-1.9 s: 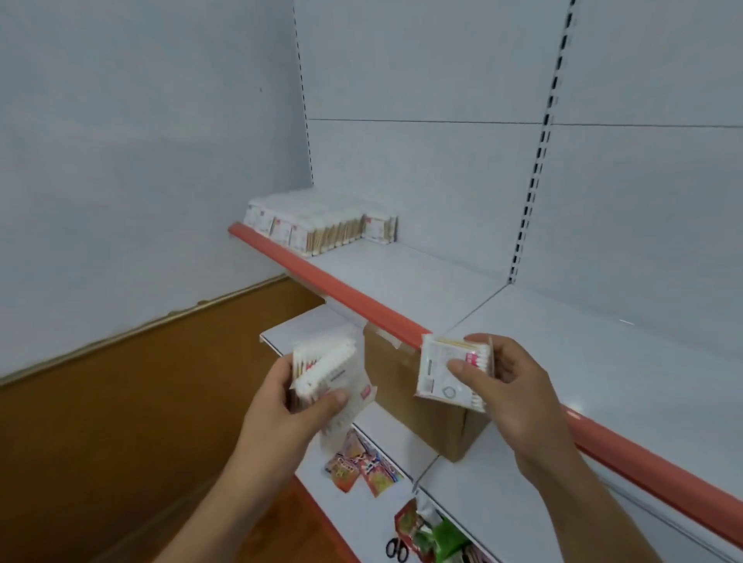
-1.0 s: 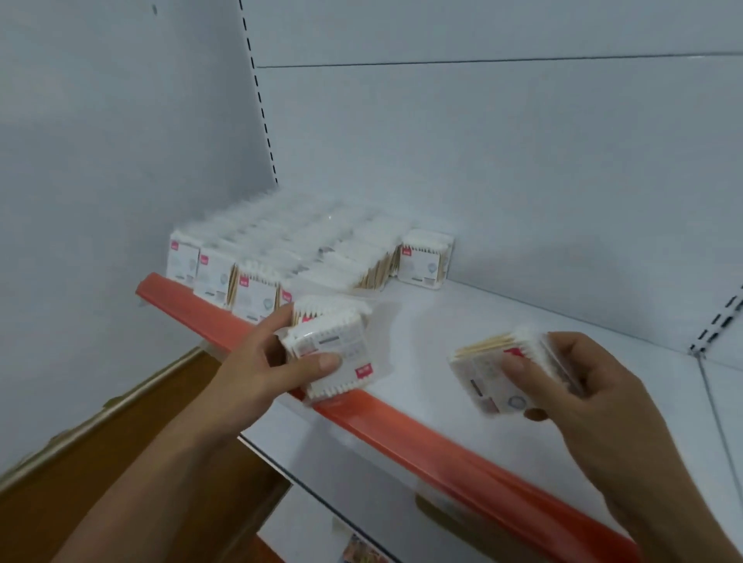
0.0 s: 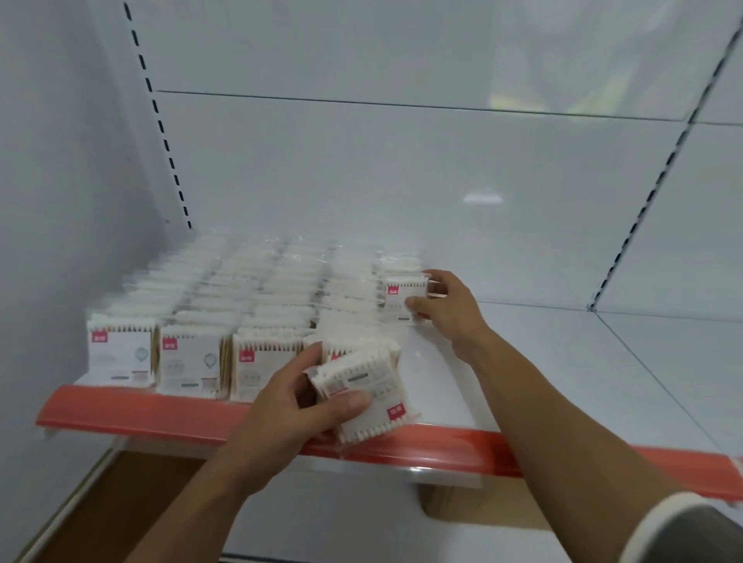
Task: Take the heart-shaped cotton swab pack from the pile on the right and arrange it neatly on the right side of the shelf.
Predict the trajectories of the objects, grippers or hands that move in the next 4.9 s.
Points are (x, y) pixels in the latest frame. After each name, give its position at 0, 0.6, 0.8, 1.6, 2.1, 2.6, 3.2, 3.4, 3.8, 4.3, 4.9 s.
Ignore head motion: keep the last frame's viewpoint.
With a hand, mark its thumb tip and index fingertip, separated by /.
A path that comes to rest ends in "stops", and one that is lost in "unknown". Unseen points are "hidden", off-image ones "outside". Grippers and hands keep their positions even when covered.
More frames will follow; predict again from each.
white cotton swab packet with red logo: (405, 297) (386, 299) (386, 299) hidden hidden hidden hidden hidden hidden hidden hidden
white cotton swab packet with red logo: (362, 395) (348, 400) (354, 408) (397, 314) (393, 294) (387, 308) (387, 308) (387, 308) hidden hidden hidden
white cotton swab packet with red logo: (352, 348) (342, 351) (343, 357) (347, 379) (346, 379) (352, 378) (447, 322) (424, 330) (403, 316) hidden hidden
left hand: (366, 405)/(365, 359) (365, 409)/(361, 358) (367, 412)/(361, 360) (356, 388)/(356, 363) (355, 391)/(360, 359) (360, 386)/(356, 358) (375, 347)/(365, 313) (393, 346)/(374, 289) (390, 351)/(374, 297) (472, 344)/(442, 298) outside
right hand: (408, 304)/(420, 278) (397, 402)/(388, 396) (376, 433)/(389, 416) (412, 297)/(409, 282) (387, 298)/(417, 261) (404, 298)/(428, 272) (456, 319)/(471, 327) (427, 322)/(451, 327) (408, 314)/(423, 312) (491, 303)/(499, 295) outside

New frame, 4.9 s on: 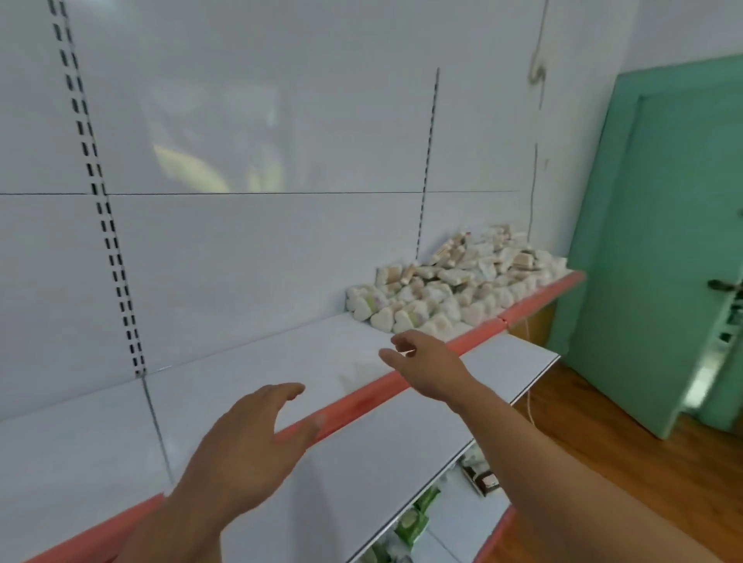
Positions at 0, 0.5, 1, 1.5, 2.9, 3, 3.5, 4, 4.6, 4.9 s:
white cotton swab packet with red logo: hidden (464, 277) (464, 277) (464, 277) (459, 253) (459, 251) (463, 243) (462, 251) (438, 282) (430, 381)
white cotton swab packet with red logo: hidden hidden (484, 237) (484, 237) (494, 232) (500, 225) (488, 242) (487, 248) (468, 277) (462, 360)
white cotton swab packet with red logo: hidden hidden hidden hidden (507, 247) (507, 247) (507, 247) (506, 247) (495, 251) (474, 300)
left hand: (323, 404)/(307, 370) (456, 316)/(438, 307) (456, 272)/(440, 268) (481, 254)/(466, 252) (482, 238)/(476, 239) (481, 236)/(475, 238) (501, 237)/(490, 236) (503, 240)/(485, 240) (487, 266)/(469, 264) (485, 335)/(461, 335)
right hand: (382, 346)/(392, 335) (498, 297)/(499, 291) (492, 255)/(495, 249) (481, 243)/(481, 237) (501, 227)/(501, 214) (508, 222)/(511, 209) (511, 230)/(507, 226) (501, 248)/(495, 246) (488, 261)/(490, 248) (469, 318)/(465, 315)

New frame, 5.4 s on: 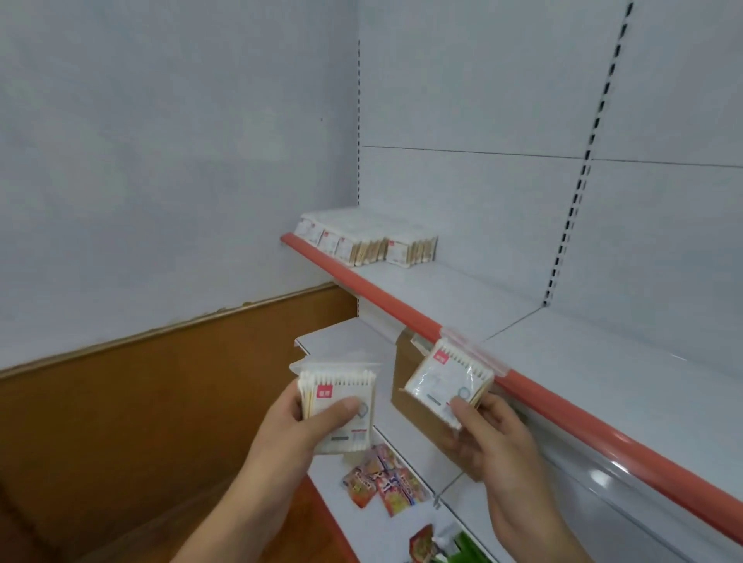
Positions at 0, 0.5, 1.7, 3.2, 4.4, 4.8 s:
white cotton swab packet with red logo: (306, 395) (282, 270) (313, 221) (308, 221) (299, 210) (335, 235)
white cotton swab packet with red logo: (341, 410) (299, 279) (330, 242) (351, 244) hidden hidden
white cotton swab packet with red logo: (449, 381) (357, 277) (377, 246) hidden hidden hidden
left hand: (359, 403)/(349, 383) (309, 281)/(310, 274) (326, 238)/(348, 240) (332, 236)/(348, 234) (338, 228)/(346, 226) (349, 247)/(365, 231)
right hand: (450, 402)/(451, 390) (355, 289)/(361, 283) (384, 253)/(388, 255) (348, 246)/(352, 251) (339, 236)/(340, 237) (373, 255)/(376, 258)

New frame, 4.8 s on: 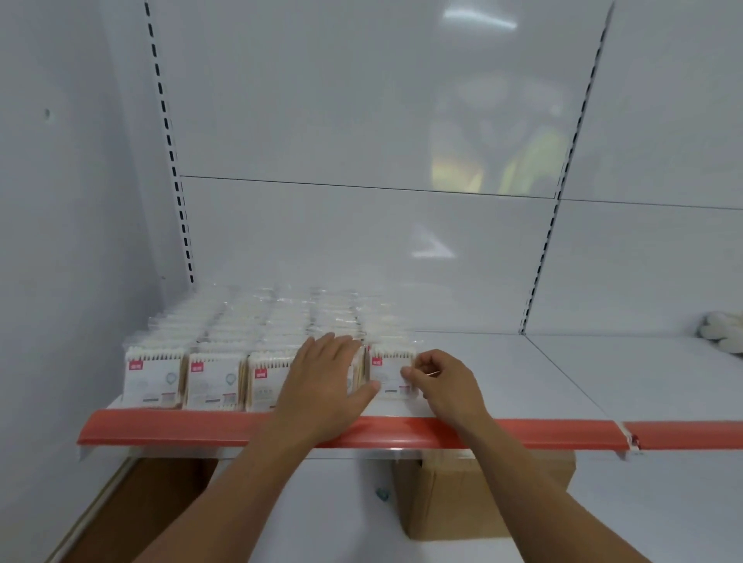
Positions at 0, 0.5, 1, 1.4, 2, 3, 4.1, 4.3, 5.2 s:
white cotton swab packet with red logo: (392, 373) (385, 370) (376, 368) stops
left hand: (379, 376)/(361, 333) (379, 375)/(362, 332) (625, 406)/(598, 365) outside outside outside outside outside outside
right hand: (403, 367)/(411, 369) (395, 363)/(408, 360) (661, 374)/(661, 372) outside outside outside outside outside outside

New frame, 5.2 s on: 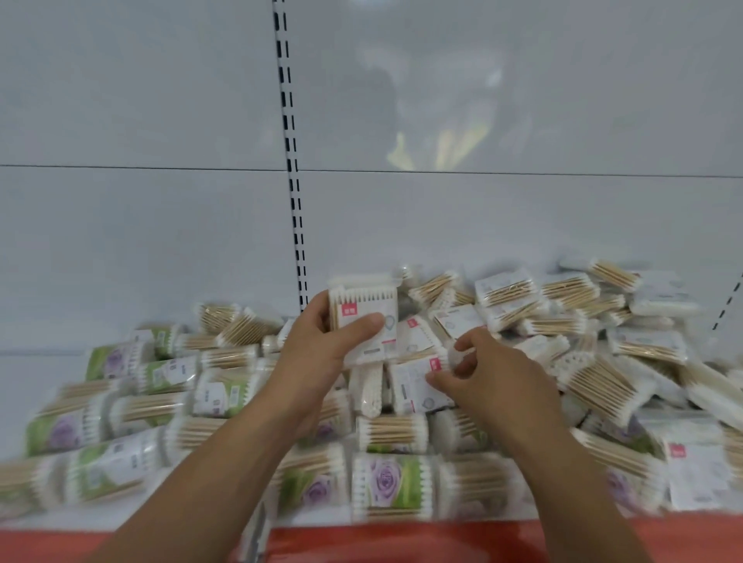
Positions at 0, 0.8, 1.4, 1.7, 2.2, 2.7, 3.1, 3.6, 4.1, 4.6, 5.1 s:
white cotton swab packet with red logo: (360, 286) (277, 281) outside hidden outside outside outside outside outside outside outside
white cotton swab packet with red logo: (366, 324) (282, 326) outside hidden outside outside outside outside outside outside outside
white cotton swab packet with red logo: (420, 382) (407, 330) outside outside outside outside outside outside outside stops
left hand: (379, 322)/(369, 300) (308, 323)/(300, 298) outside outside outside outside outside outside outside outside outside
right hand: (422, 363)/(452, 343) (410, 327)/(438, 326) outside outside outside outside outside outside outside outside outside

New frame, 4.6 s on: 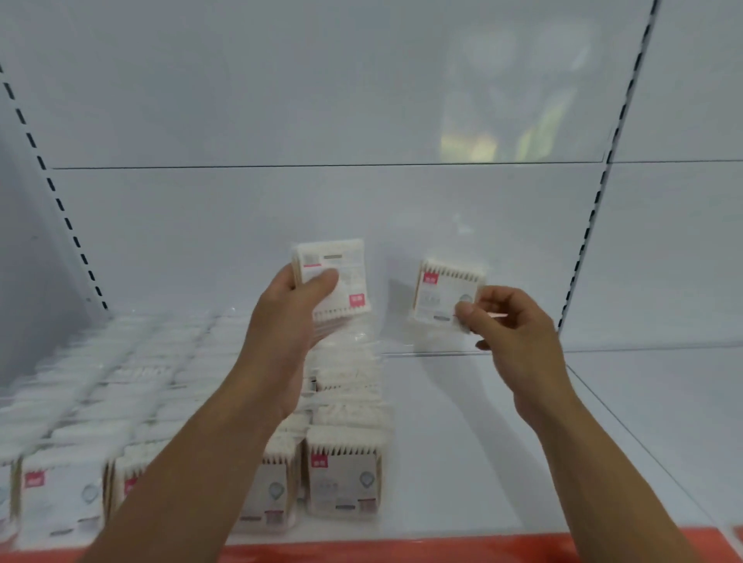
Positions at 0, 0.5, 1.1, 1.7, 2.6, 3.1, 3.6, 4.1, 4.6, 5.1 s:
white cotton swab packet with red logo: (332, 279) (336, 286) (406, 291) (454, 274) (395, 345) (404, 347) hidden hidden hidden hidden
white cotton swab packet with red logo: (447, 295) (391, 338) (411, 336) (411, 336) hidden hidden hidden hidden hidden hidden
left hand: (333, 275)/(341, 262) (324, 290)/(336, 276) (388, 293)/(384, 284) (410, 325)/(383, 301) (385, 346)/(357, 324) (563, 375)/(531, 345) outside outside outside outside
right hand: (458, 306)/(469, 297) (396, 343)/(405, 341) (417, 303)/(408, 294) (446, 286)/(449, 275) (397, 348)/(413, 333) (577, 357)/(592, 348) outside outside outside outside

